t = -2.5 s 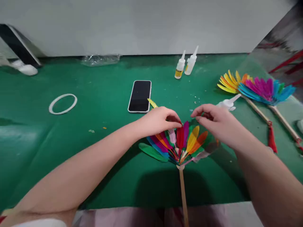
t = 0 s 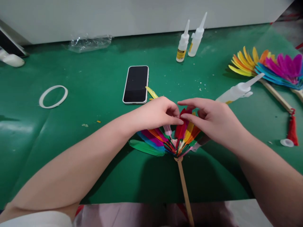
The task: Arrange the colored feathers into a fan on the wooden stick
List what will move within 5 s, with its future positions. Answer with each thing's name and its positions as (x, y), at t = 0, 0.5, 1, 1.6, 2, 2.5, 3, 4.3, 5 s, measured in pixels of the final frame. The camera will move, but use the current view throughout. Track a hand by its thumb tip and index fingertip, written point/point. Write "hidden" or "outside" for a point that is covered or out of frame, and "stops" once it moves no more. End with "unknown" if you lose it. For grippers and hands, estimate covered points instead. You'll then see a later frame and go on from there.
red feather: (181, 126) (178, 122) (176, 119) (176, 123) stops
orange feather: hidden hidden hidden hidden (232, 126) (214, 126) hidden hidden (230, 120)
left hand: (185, 123)/(179, 125) (180, 119)/(173, 120) (178, 116)/(172, 119) (179, 119)/(172, 122) (178, 120)/(171, 123) (177, 105)/(169, 113) (169, 152)/(172, 148) (174, 154)/(176, 147) (176, 154)/(177, 147)
right hand: (186, 114)/(178, 105) (184, 120)/(178, 101) (210, 102)/(206, 91) (205, 104)/(200, 95) (221, 92)/(213, 87) (198, 82)/(186, 89) (174, 116)/(177, 116) (179, 116)/(182, 120) (213, 73)/(203, 84)

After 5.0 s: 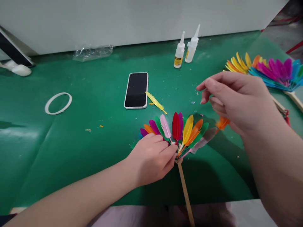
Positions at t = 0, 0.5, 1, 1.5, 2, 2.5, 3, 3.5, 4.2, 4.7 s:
orange feather: (223, 123) (191, 138) (173, 125) (174, 127) (172, 129) (171, 128) stops
left hand: (176, 155)/(176, 149) (180, 153)/(182, 145) (173, 139)/(170, 144) (179, 173)/(173, 163) (180, 170)/(173, 161) (179, 169)/(176, 157) (179, 166)/(175, 159) (162, 133)/(170, 128) (172, 119)/(175, 104) (172, 119)/(173, 105)
right hand: (206, 81)/(198, 90) (196, 76)/(182, 99) (170, 121)/(173, 126) (173, 119)/(172, 123) (172, 122)/(170, 125) (171, 121)/(170, 120) (171, 120)/(165, 110) (184, 115)/(177, 111) (183, 152)/(175, 147) (181, 152)/(175, 148)

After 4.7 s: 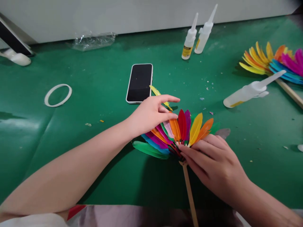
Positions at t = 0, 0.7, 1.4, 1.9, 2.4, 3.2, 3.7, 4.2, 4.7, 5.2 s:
left hand: (178, 117)/(180, 101) (182, 115)/(183, 99) (178, 114)/(183, 101) (184, 119)/(186, 101) (180, 120)/(185, 103) (174, 114)/(182, 103) (180, 115)/(186, 98) (179, 114)/(183, 100) (178, 118)/(183, 104) (173, 117)/(178, 101)
right hand: (188, 153)/(181, 148) (188, 152)/(180, 148) (190, 153)/(182, 146) (189, 152)/(181, 147) (188, 152)/(180, 146) (189, 154)/(180, 147) (187, 157)/(178, 150) (187, 158)/(178, 152) (186, 159)/(177, 154) (187, 158)/(180, 154)

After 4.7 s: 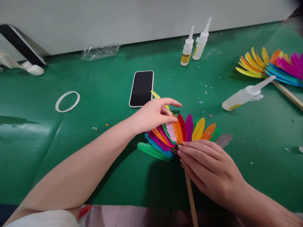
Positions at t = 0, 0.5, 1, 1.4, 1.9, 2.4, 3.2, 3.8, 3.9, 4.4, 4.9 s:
multicolored feather fan on a wooden stick: (181, 149) (182, 149) (185, 151) (186, 150) (186, 151) (186, 151) (185, 152) (189, 155) (188, 155) (192, 156) (192, 158)
orange feather: (178, 131) (178, 128) (180, 130) (180, 131) (182, 132) (182, 131) (184, 137) stops
left hand: (178, 121)/(183, 108) (173, 120)/(178, 105) (179, 114)/(182, 108) (182, 122)/(184, 110) (184, 122)/(185, 112) (184, 122)/(186, 111) (157, 125)/(162, 112) (164, 131)/(160, 112) (163, 131)/(160, 113) (163, 132)/(162, 117) (189, 121)/(189, 105)
right hand: (186, 160)/(177, 156) (187, 160)/(180, 155) (207, 165)/(201, 157) (188, 163)/(184, 152) (189, 164)/(184, 153) (187, 166)/(184, 154) (191, 165)/(184, 155) (186, 173)/(181, 158) (185, 174)/(181, 159) (190, 175)/(183, 162) (211, 166)/(207, 164)

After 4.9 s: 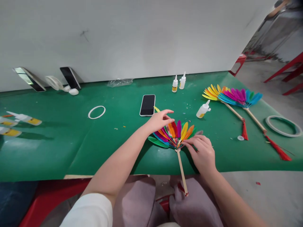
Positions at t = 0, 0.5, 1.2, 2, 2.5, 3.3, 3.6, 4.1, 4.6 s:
multicolored feather fan on a wooden stick: (177, 139) (176, 139) (177, 141) (178, 140) (179, 140) (180, 142) (171, 163) (186, 187) (175, 168)
red feather: (175, 129) (175, 129) (175, 129) (175, 129) (175, 129) (181, 123) (169, 133) (189, 148) (178, 136)
orange feather: (171, 130) (171, 130) (171, 130) (171, 130) (171, 130) (176, 127) (161, 143) (180, 161) (169, 145)
left hand: (174, 120)/(175, 113) (174, 123)/(176, 116) (172, 120)/(173, 113) (178, 149)/(177, 142) (179, 148)/(178, 142) (162, 169)/(165, 163) (176, 184)/(179, 176) (195, 211)/(191, 188) (180, 185)/(179, 177)
right hand: (185, 141)/(185, 143) (175, 144)/(175, 140) (190, 145)/(185, 137) (184, 150)/(179, 143) (183, 150)/(178, 144) (182, 190)/(178, 195) (175, 223)/(173, 221) (188, 201)/(187, 194) (171, 222)/(171, 222)

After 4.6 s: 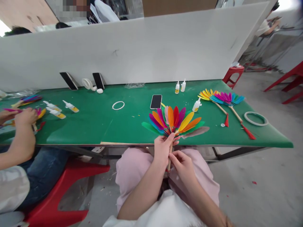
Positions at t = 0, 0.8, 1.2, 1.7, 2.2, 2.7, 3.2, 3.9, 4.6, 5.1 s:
multicolored feather fan on a wooden stick: (173, 128) (173, 130) (176, 129) (178, 128) (175, 128) (174, 128) (174, 127) (170, 125) (180, 123) (183, 122)
red feather: (176, 116) (178, 118) (182, 116) (184, 114) (179, 116) (174, 115) (170, 114) (165, 113) (178, 113) (182, 112)
orange feather: (170, 117) (173, 119) (177, 116) (179, 114) (174, 116) (169, 116) (169, 114) (170, 112) (182, 112) (186, 111)
left hand: (175, 132)/(175, 133) (174, 132)/(177, 135) (174, 138)/(173, 136) (162, 133)/(167, 135) (176, 135)/(176, 135) (176, 137)/(177, 139) (163, 137)/(165, 141) (172, 135)/(164, 129) (143, 142)/(135, 137) unknown
right hand: (170, 155)/(169, 160) (170, 154)/(170, 159) (173, 152)/(171, 156) (175, 151)/(173, 154) (172, 153)/(170, 156) (172, 155)/(169, 156) (175, 153)/(175, 153) (171, 154)/(172, 156) (176, 150)/(178, 152) (179, 147)/(180, 150)

